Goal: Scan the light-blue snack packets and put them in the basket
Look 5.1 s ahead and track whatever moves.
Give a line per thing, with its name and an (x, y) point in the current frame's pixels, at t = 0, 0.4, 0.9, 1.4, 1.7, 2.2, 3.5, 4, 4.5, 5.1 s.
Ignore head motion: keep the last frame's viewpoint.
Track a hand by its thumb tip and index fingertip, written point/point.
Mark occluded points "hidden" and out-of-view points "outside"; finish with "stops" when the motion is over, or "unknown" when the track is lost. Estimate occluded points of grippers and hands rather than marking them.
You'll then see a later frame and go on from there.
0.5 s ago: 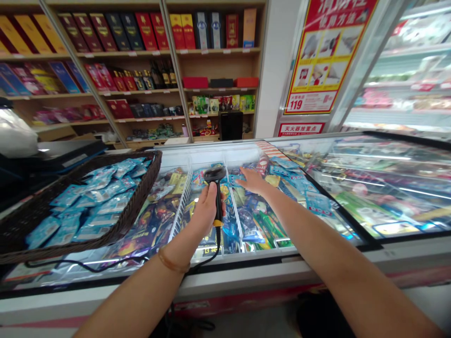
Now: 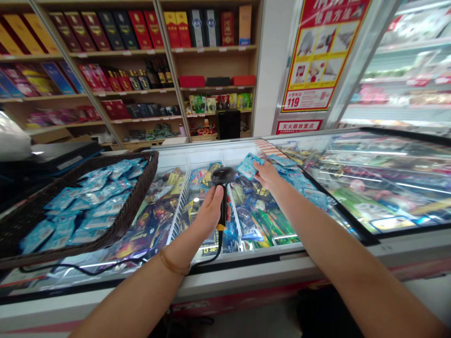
black and yellow barcode scanner: (223, 184) (234, 186) (241, 187) (207, 180) (98, 174) (85, 187) (208, 181) (211, 183) (223, 185) (240, 188)
light-blue snack packet: (241, 169) (247, 160) (247, 157) (235, 165) (166, 160) (101, 172) hidden hidden hidden hidden
light-blue snack packet: hidden hidden hidden hidden hidden hidden (269, 165) (238, 178) (240, 172) (246, 155)
left hand: (223, 184)/(225, 195) (237, 189)/(234, 199) (243, 194)/(240, 204) (208, 176)/(212, 190) (87, 163)/(114, 180) (74, 179)/(105, 193) (210, 176)/(213, 189) (212, 177)/(216, 190) (225, 182)/(225, 195) (240, 194)/(240, 203)

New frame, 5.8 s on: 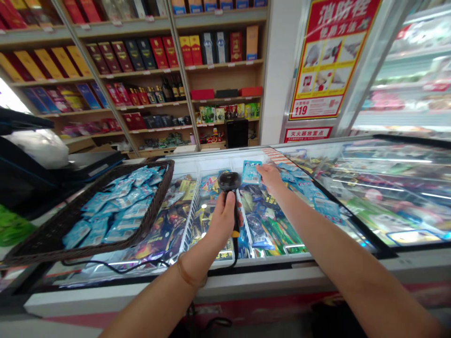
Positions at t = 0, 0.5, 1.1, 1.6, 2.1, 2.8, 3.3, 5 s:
black and yellow barcode scanner: (230, 189) (99, 191) (171, 183) (224, 186) (224, 187) (226, 189) (242, 191) (112, 182)
light-blue snack packet: (252, 172) (166, 171) hidden hidden hidden hidden hidden hidden
light-blue snack packet: hidden hidden hidden (281, 175) (269, 184) (247, 198) (257, 168) (135, 182)
left hand: (234, 188)/(233, 199) (93, 183)/(116, 195) (167, 177)/(180, 190) (226, 181)/(228, 193) (227, 184)/(229, 195) (228, 184)/(230, 197) (247, 194)/(244, 204) (105, 173)/(123, 186)
right hand: (248, 164)/(248, 173) (170, 165)/(174, 164) (222, 174)/(217, 171) (283, 181)/(284, 175) unknown

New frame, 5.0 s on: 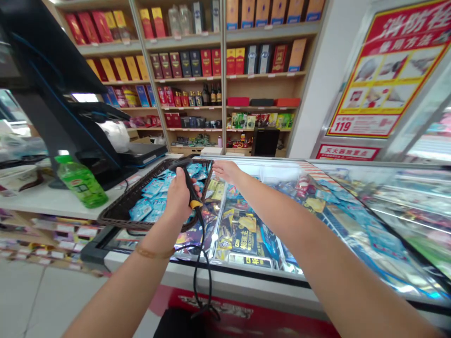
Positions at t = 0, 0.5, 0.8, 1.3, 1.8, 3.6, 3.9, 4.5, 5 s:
black and yellow barcode scanner: (183, 171) (265, 175) (270, 186) (279, 189) (291, 191) (256, 168) (187, 164) (225, 173) (268, 185)
light-blue snack packet: hidden hidden hidden (288, 195) hidden (277, 181) (221, 169) hidden hidden
left hand: (181, 162)/(189, 176) (267, 167)/(271, 181) (273, 181)/(273, 192) (284, 185)/(280, 195) (300, 193)/(289, 201) (262, 166)/(257, 179) (190, 155)/(192, 169) (226, 167)/(228, 180) (273, 182)/(268, 192)
right hand: (211, 163)/(212, 161) (298, 186)/(295, 183) (298, 196)/(303, 193) (287, 195)/(293, 189) unknown

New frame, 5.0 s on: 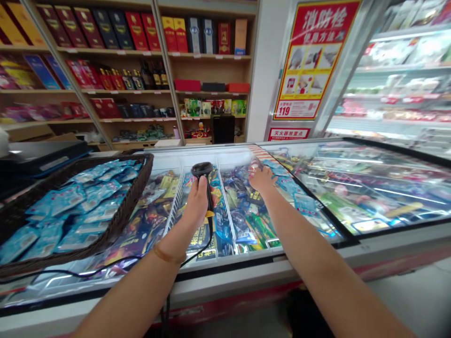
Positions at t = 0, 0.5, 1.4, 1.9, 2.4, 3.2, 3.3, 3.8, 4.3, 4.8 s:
black and yellow barcode scanner: (203, 177) (203, 179) (204, 182) (206, 182) (206, 183) (208, 182) (209, 183) (209, 183) (211, 183) (224, 184)
light-blue snack packet: hidden hidden hidden hidden hidden (242, 172) (239, 174) (243, 173) (242, 173) (241, 163)
left hand: (206, 172)/(207, 183) (207, 175)/(208, 186) (208, 177)/(209, 188) (208, 177)/(209, 189) (208, 177)/(210, 190) (211, 179)/(212, 192) (211, 179)/(212, 192) (213, 179)/(213, 191) (214, 180)/(214, 192) (223, 187)/(225, 197)
right hand: (250, 176)/(256, 170) (245, 178)/(250, 172) (261, 176)/(269, 172) (254, 178)/(257, 171) (269, 180)/(273, 172) (237, 169)/(243, 163) (234, 170)/(239, 168) (237, 170)/(242, 167) (239, 169)/(242, 171) (242, 158)/(243, 166)

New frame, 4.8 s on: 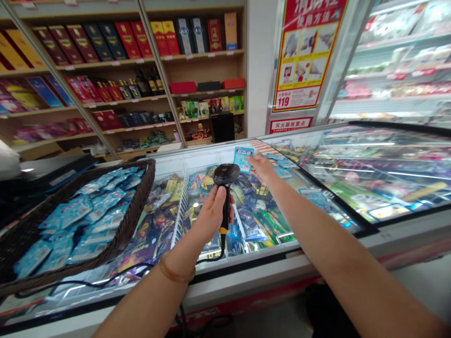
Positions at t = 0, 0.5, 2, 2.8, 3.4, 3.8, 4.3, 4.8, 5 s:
black and yellow barcode scanner: (226, 182) (236, 185) (76, 187) (213, 180) (217, 182) (227, 183) (232, 183) (241, 186) (241, 186)
light-blue snack packet: hidden hidden hidden (253, 175) (240, 179) (240, 178) (242, 169) (246, 158) (245, 158)
left hand: (226, 185)/(229, 196) (239, 190)/(237, 202) (66, 176)/(94, 190) (215, 173)/(218, 188) (217, 177)/(221, 190) (229, 180)/(230, 193) (233, 183)/(234, 192) (243, 188)/(240, 199) (244, 189)/(241, 199)
right hand: (243, 154)/(245, 162) (243, 149)/(243, 157) (163, 174)/(160, 174) (249, 176)/(256, 167) (238, 181)/(238, 170) (235, 181)/(239, 176) unknown

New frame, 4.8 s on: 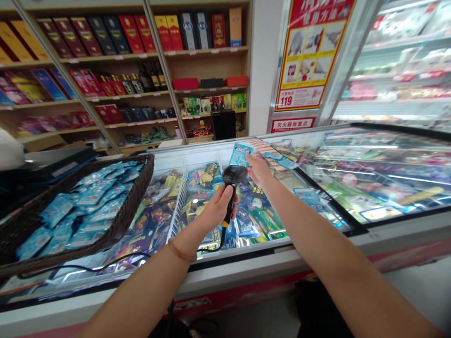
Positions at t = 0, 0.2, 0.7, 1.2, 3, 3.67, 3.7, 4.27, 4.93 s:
black and yellow barcode scanner: (234, 182) (234, 183) (165, 167) (32, 196) (218, 184) (232, 182) (233, 182) (234, 184) (111, 168)
light-blue snack packet: (241, 156) (240, 156) (216, 170) (79, 183) hidden hidden hidden hidden hidden
light-blue snack packet: hidden hidden hidden hidden hidden (244, 157) (244, 157) (244, 157) (178, 161)
left hand: (235, 184)/(233, 195) (236, 185)/(234, 195) (162, 158)/(174, 175) (22, 185)/(54, 196) (219, 177)/(221, 191) (235, 185)/(233, 197) (235, 185)/(234, 197) (238, 187)/(236, 199) (104, 157)/(124, 172)
right hand: (242, 151)/(241, 159) (242, 152)/(242, 160) (222, 164)/(225, 167) (118, 167)/(120, 168) unknown

